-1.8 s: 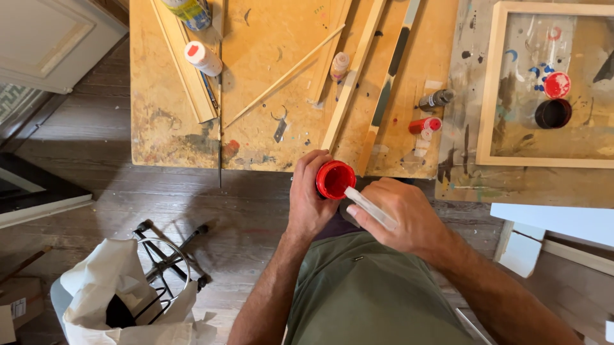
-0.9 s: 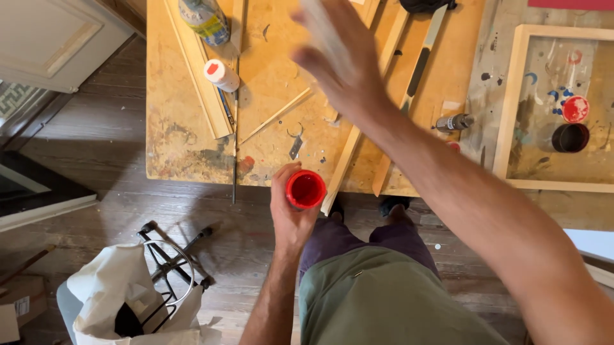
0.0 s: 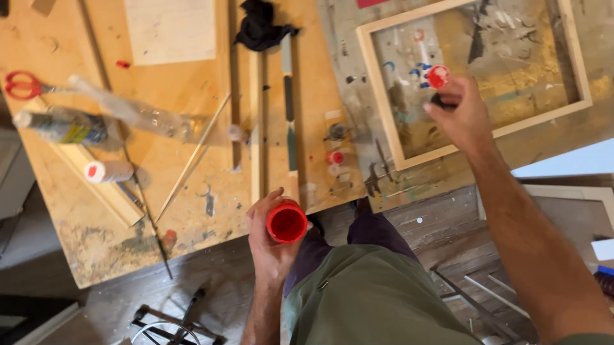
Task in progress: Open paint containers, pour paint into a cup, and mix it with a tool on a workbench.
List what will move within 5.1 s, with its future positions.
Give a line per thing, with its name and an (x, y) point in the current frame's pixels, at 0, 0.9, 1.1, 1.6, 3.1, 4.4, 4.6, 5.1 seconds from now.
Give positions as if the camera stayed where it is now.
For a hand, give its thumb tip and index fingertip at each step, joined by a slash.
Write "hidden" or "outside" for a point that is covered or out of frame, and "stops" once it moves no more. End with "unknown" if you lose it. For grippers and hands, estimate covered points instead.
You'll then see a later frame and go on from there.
red plastic cup: (286, 222) (436, 106) (446, 105) stops
round black lid: (443, 102) (487, 88) stops
left hand: (315, 224)/(282, 197) (448, 121)/(426, 92) (450, 130)/(417, 100) (482, 208)/(495, 226) (593, 240)/(588, 223) outside outside outside
right hand: (425, 110)/(450, 78) (524, 96)/(546, 66) (559, 115)/(589, 81) (536, 241)/(540, 225) outside outside outside outside

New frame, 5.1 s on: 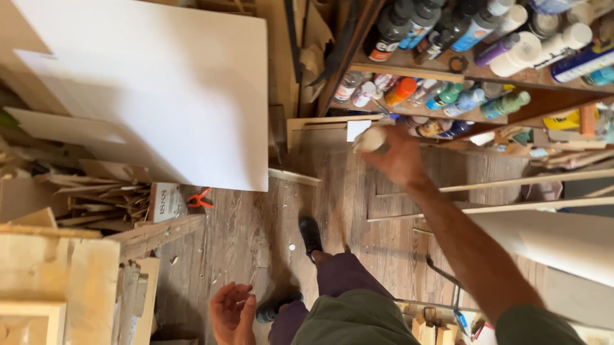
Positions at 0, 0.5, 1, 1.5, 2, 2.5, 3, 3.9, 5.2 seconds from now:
white paint bottle with dark drips: (371, 139) (290, 185) outside outside outside outside outside outside outside
left hand: (250, 299)/(233, 287) outside outside outside outside outside outside outside outside
right hand: (360, 152)/(370, 131) (290, 188)/(292, 166) outside outside outside outside outside outside outside

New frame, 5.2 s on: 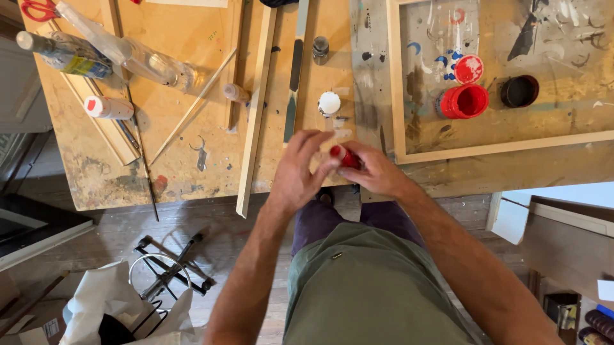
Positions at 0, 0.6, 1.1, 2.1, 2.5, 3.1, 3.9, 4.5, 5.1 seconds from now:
small red paint bottle: (346, 158) (360, 191) (363, 195) (360, 156) (353, 163) (356, 158) (357, 147) (517, 105) (512, 100)
translucent flip-top cap with red paint: (337, 152) (350, 190) (353, 179) (358, 156) (329, 150) (329, 158) (328, 149) stops
left hand: (341, 160)/(333, 134) (353, 189)/(355, 177) (371, 205)/(352, 189) (363, 167)/(354, 154) (337, 155)/(328, 144) (335, 168)/(326, 150) (334, 155)/(325, 142) stops
right hand: (339, 169)/(337, 155) (338, 209)/(355, 200) (340, 219)/(344, 204) (350, 162)/(348, 151) (340, 168)/(344, 147) (343, 165)/(345, 145) (343, 154)/(346, 135) (500, 112)/(517, 87) (515, 102)/(512, 84)

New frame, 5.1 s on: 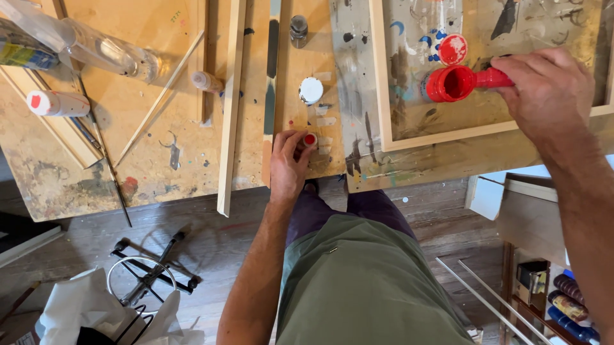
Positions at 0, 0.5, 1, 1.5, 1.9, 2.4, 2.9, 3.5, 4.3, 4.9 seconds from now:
small red paint bottle: (496, 79) (492, 81) (491, 79) (447, 118) (382, 144) (385, 141) (387, 142) (387, 149) (388, 162) (371, 165)
translucent flip-top cap with red paint: (310, 140) (309, 141) (311, 142) (320, 136) (358, 139) (366, 139) (370, 139) (371, 146) (377, 162) hidden
left hand: (313, 147)/(307, 132) (311, 147)/(305, 132) (314, 150)/(306, 134) (325, 147)/(316, 126) (358, 149)/(354, 128) (364, 151)/(362, 131) (377, 147)/(356, 138) (375, 154)/(379, 137) (379, 171)/(379, 162) (373, 169)/(366, 158)
right hand: (499, 80)/(496, 61) (487, 85)/(492, 63) (485, 87)/(488, 63) (428, 130)/(440, 101) (372, 154)/(375, 128) (372, 151)/(375, 126) (374, 147)/(379, 127) (372, 154)/(375, 132) (374, 173)/(366, 150) (359, 171)/(370, 159)

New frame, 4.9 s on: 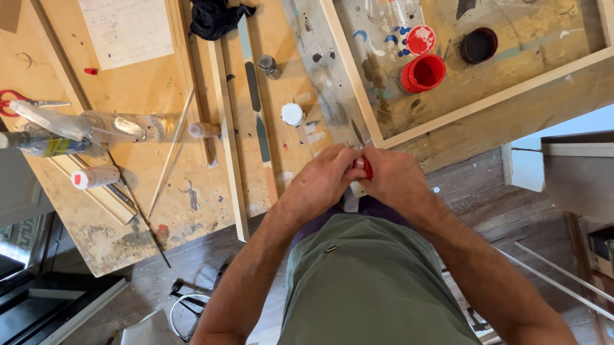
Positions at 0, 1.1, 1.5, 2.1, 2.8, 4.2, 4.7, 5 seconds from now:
small red paint bottle: (366, 169) (473, 94) (526, 33) (487, 52) (491, 50) (489, 57) (436, 107) (401, 132)
translucent flip-top cap with red paint: hidden (494, 58) (478, 55) (451, 61) (455, 60) (452, 65) (434, 97) (394, 120)
left hand: (365, 173)/(356, 164) (301, 145)/(315, 142) (318, 171)/(328, 173) (315, 171)/(325, 171) (314, 173)/(326, 171) (317, 172)/(328, 171) (378, 147)/(371, 128) (398, 130)/(390, 101)
right hand: (360, 175)/(366, 163) (508, 83)/(468, 75) (510, 34)/(536, 10) (449, 57)/(493, 43) (452, 52)/(499, 45) (466, 52)/(497, 43) (450, 91)/(428, 104) (413, 115)/(398, 127)

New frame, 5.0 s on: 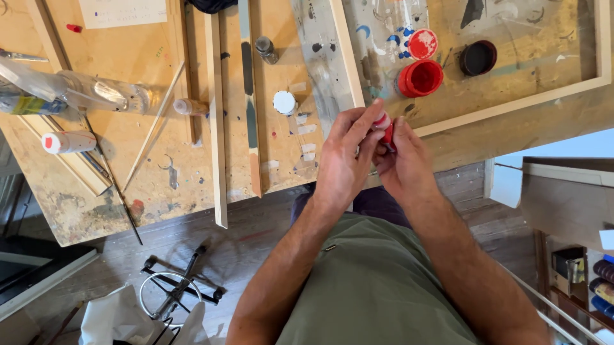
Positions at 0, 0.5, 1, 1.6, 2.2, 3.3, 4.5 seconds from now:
small red paint bottle: (387, 134) (373, 131) (369, 139) (363, 156) (357, 174) (324, 175) (317, 161)
translucent flip-top cap with red paint: (381, 121) (353, 120) (343, 129) hidden hidden (315, 177) (288, 170)
left hand: (383, 132)/(379, 101) (347, 124)/(348, 100) (351, 139)/(348, 108) (377, 193)/(367, 177) (367, 185)/(348, 175) (316, 188)/(309, 176) (296, 181)/(287, 160)
right hand: (401, 119)/(385, 128) (363, 141)/(364, 122) (361, 146)/(361, 130) (352, 201)/(352, 190) (338, 199)/(356, 187) (306, 179)/(308, 171) (295, 169)/(300, 149)

